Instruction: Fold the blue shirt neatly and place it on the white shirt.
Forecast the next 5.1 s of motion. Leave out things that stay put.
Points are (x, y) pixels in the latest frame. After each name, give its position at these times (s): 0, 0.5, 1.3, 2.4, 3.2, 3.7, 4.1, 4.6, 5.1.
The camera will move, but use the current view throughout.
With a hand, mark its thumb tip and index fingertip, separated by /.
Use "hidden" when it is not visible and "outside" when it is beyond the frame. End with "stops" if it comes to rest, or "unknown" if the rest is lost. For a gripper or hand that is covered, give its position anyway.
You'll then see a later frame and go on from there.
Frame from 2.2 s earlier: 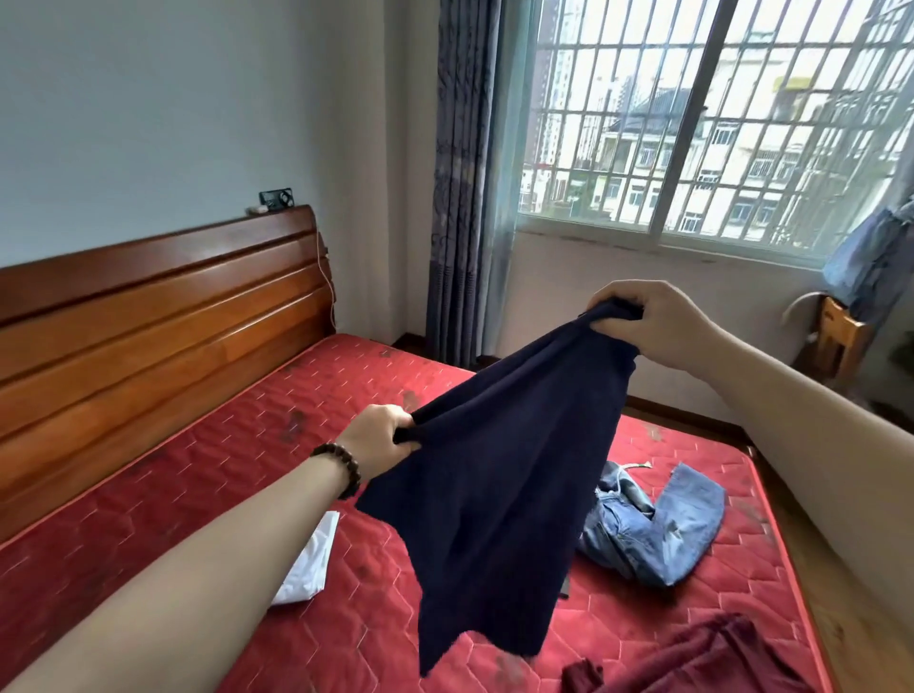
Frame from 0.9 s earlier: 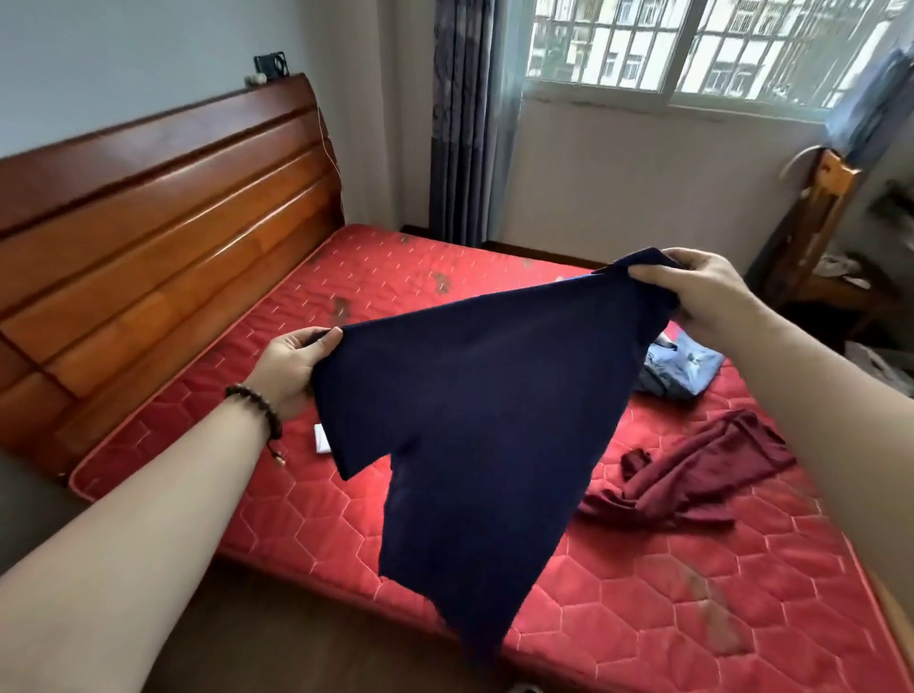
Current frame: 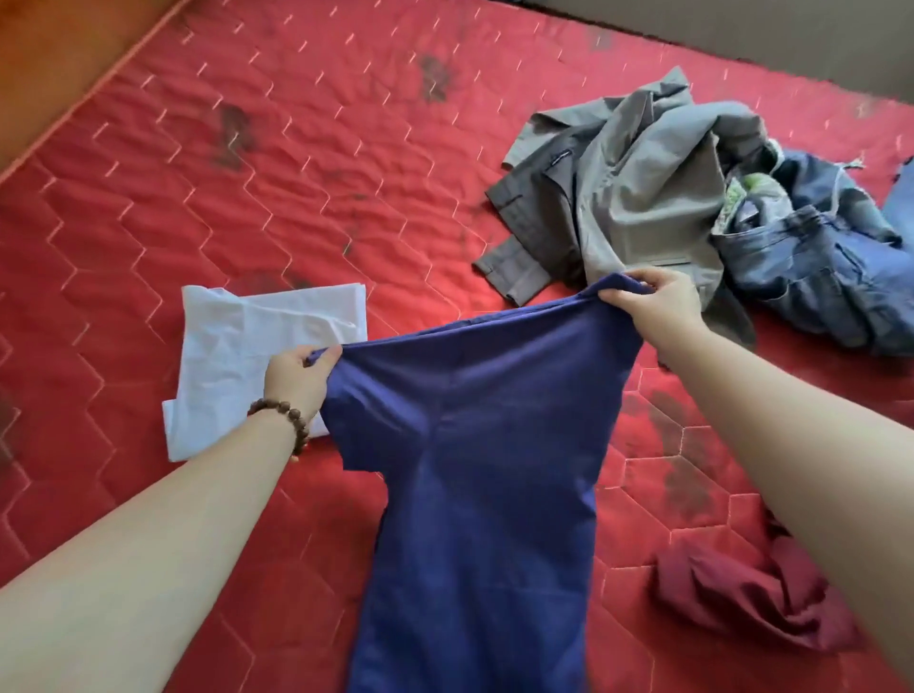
blue short-sleeved shirt: (488, 507) (487, 473) (487, 486) (490, 518) (481, 509) (489, 506) (478, 529) (479, 537) (483, 607)
left hand: (338, 346)/(338, 362) (470, 389)/(468, 368) (374, 385)/(350, 369) (411, 500)/(437, 474) (421, 424)/(431, 405) (457, 414)/(459, 376) (452, 455)/(462, 424) (435, 601)/(444, 547) outside/(424, 646)
right hand: (602, 289)/(608, 275) (498, 373)/(505, 342) (416, 438)/(437, 398) (505, 404)/(508, 380) (473, 393)/(471, 385) (466, 424)/(493, 388) (448, 475)/(481, 433) (454, 599)/(479, 546) outside/(492, 665)

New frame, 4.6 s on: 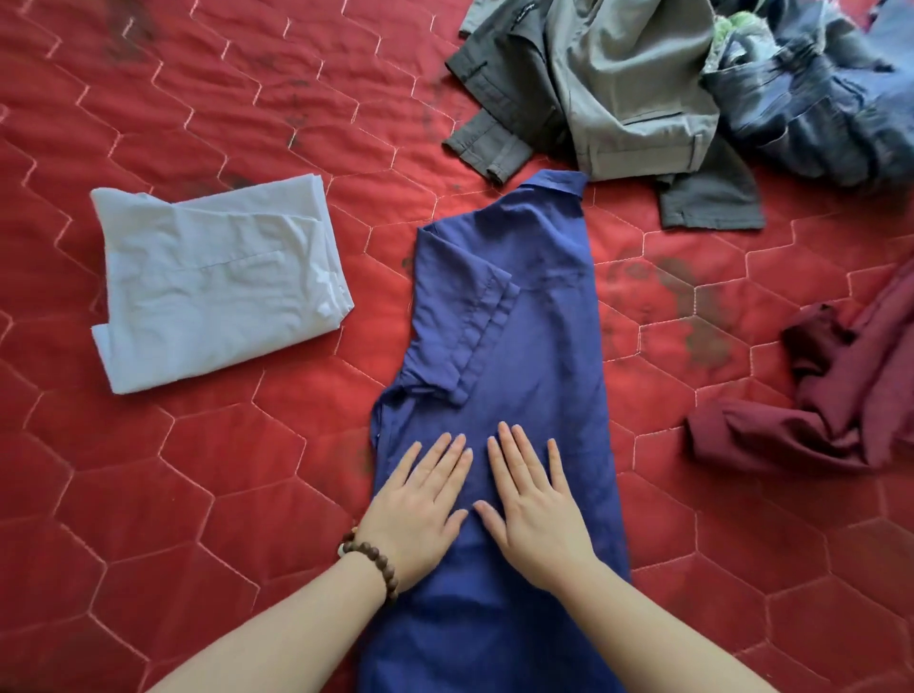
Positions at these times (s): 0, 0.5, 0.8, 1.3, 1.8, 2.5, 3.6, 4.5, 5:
blue short-sleeved shirt: (497, 429) (513, 497) (514, 501) (511, 509) (508, 505) (501, 410) stops
left hand: (458, 506)/(458, 450) (459, 625)/(453, 554) (421, 635)/(420, 566) outside outside (408, 498)/(385, 522) (465, 535)/(460, 474) (400, 457)/(431, 424) (373, 525)/(416, 494)
right hand: (478, 500)/(496, 443) (527, 629)/(531, 559) (589, 662)/(588, 590) outside outside (592, 483)/(608, 515) (511, 528)/(518, 471) (590, 457)/(565, 419) (624, 525)/(591, 497)

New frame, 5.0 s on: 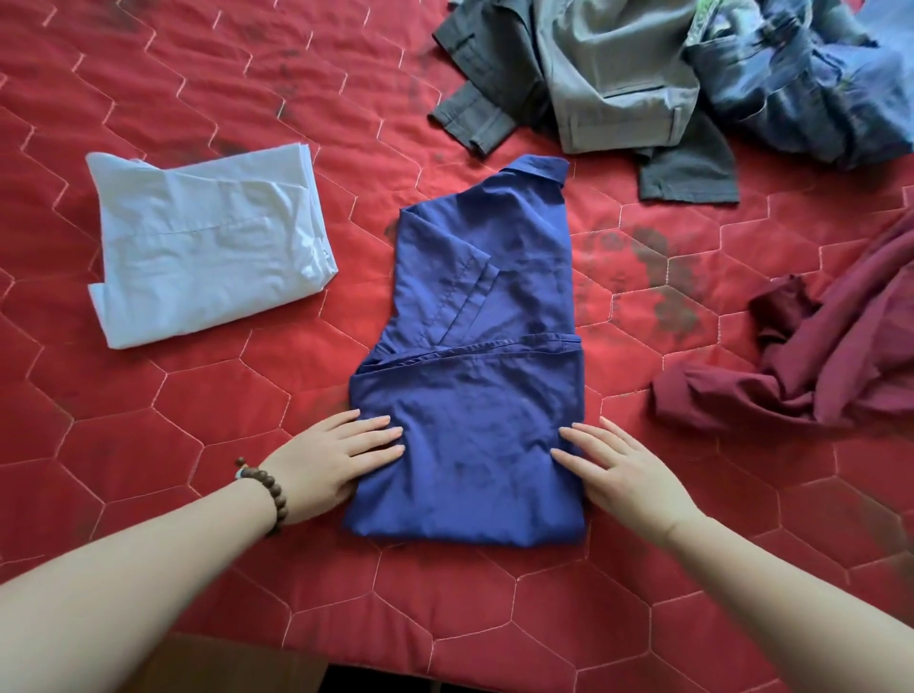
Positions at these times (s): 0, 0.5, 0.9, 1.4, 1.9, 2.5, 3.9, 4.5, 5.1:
blue short-sleeved shirt: (476, 364) (472, 272) (473, 272) (480, 262) (480, 260) (477, 266) (462, 250) (459, 269) (460, 311)
left hand: (351, 473)/(393, 448) (362, 204)/(383, 239) (389, 240)/(390, 238) (395, 226)/(380, 252) (386, 206)/(371, 212) (490, 271)/(471, 230) (416, 365)/(425, 320) (395, 333)/(412, 329) (359, 201)/(369, 192)
right hand: (587, 477)/(559, 454) (585, 233)/(580, 281) (549, 250)/(549, 253) (562, 231)/(567, 247) (566, 208)/(581, 227) (503, 226)/(508, 193) (542, 328)/(520, 293) (552, 327)/(541, 317) (551, 175)/(562, 181)

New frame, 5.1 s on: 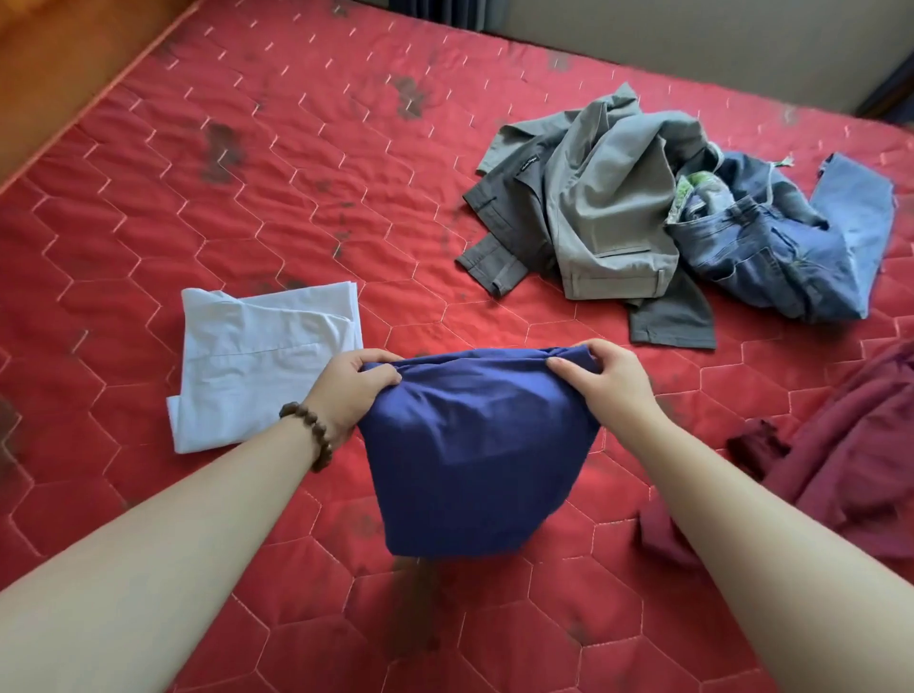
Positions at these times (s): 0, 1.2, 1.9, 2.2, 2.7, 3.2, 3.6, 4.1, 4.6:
blue short-sleeved shirt: (474, 446) (506, 441) (506, 443) (494, 432) (302, 363) (290, 372) (287, 369) (304, 379) (298, 373)
left hand: (404, 375)/(412, 366) (432, 383)/(420, 391) (459, 398)/(443, 405) (437, 387)/(426, 387) (209, 318)/(203, 311) (203, 374)/(202, 376) (221, 355)/(211, 323) (267, 365)/(253, 325) (267, 416)/(272, 378)
right hand: (551, 358)/(560, 360) (507, 375)/(527, 357) (553, 428)/(580, 433) (547, 415)/(555, 412) (354, 320)/(354, 310) (337, 347)/(345, 346) (282, 346)/(293, 319) (294, 365)/(307, 328) (295, 396)/(304, 365)

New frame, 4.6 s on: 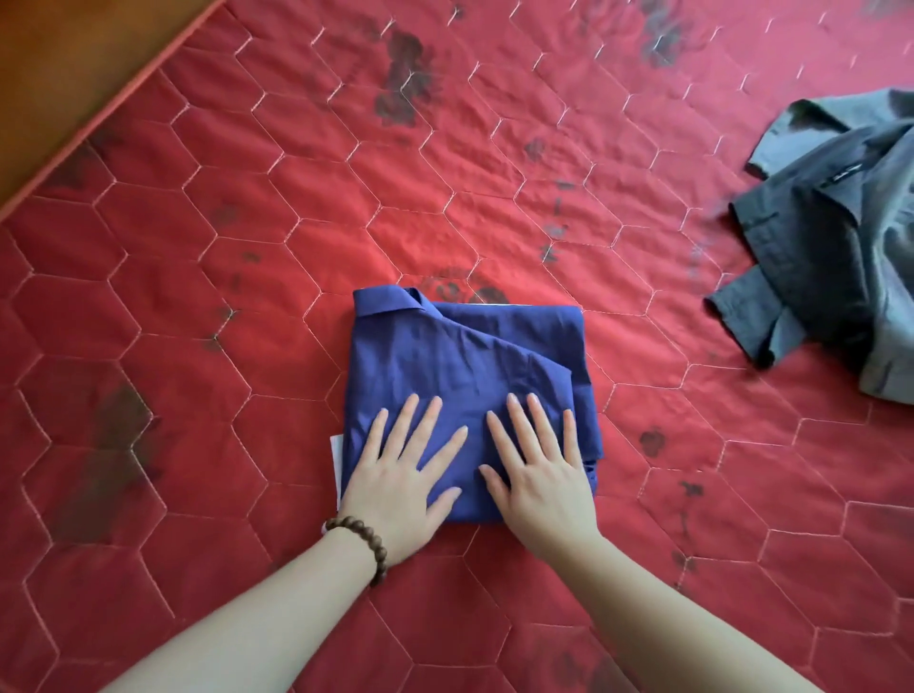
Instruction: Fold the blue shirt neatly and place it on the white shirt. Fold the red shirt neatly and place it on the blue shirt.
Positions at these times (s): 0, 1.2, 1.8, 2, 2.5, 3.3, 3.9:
blue short-sleeved shirt: (468, 407) (452, 375) stops
left hand: (453, 487)/(457, 428) (754, 630)/(706, 491) outside outside outside unknown
right hand: (488, 464)/(497, 417) (796, 634)/(805, 564) outside outside outside unknown

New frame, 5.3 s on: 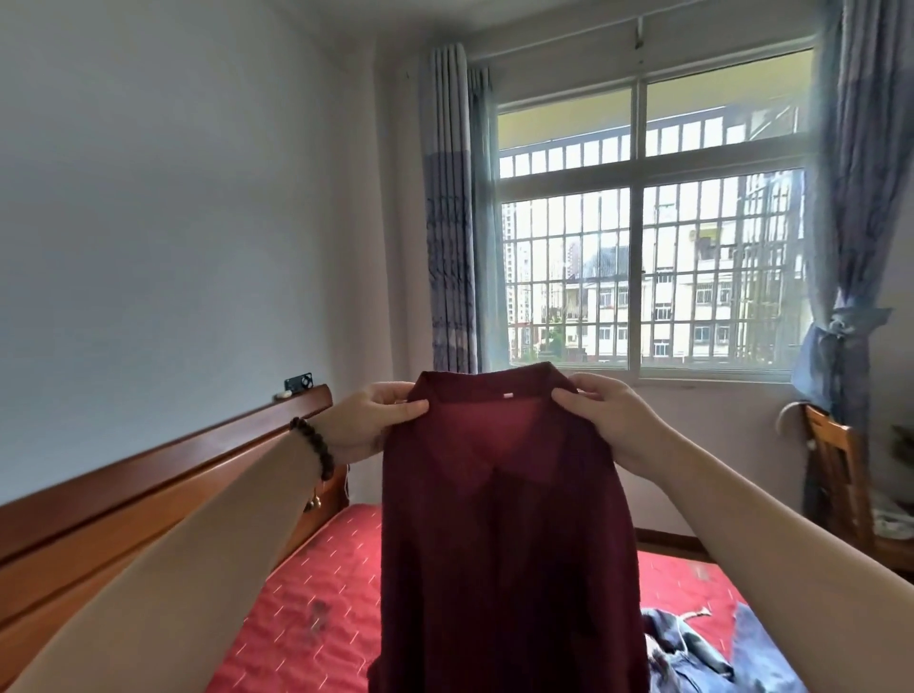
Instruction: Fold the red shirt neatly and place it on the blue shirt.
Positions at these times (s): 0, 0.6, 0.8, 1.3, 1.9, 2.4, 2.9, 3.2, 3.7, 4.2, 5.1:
dark red short-sleeved shirt: (507, 564) (494, 600) (500, 607) (507, 599) (486, 598) (445, 610) (456, 621) (456, 655) outside outside outside
left hand: (433, 408)/(444, 405) (508, 412)/(510, 420) (537, 428)/(519, 425) (508, 449)/(512, 428) (418, 489)/(418, 499) (364, 528)/(362, 533) (339, 593)/(337, 593) (315, 608)/(299, 611) outside outside outside
right hand: (550, 396)/(549, 400) (506, 422)/(505, 427) (510, 422)/(506, 426) (508, 441)/(504, 418) (489, 420)/(472, 418) (497, 408)/(487, 409) (509, 444)/(502, 444) (556, 470)/(543, 465) (675, 666)/(662, 647) outside outside

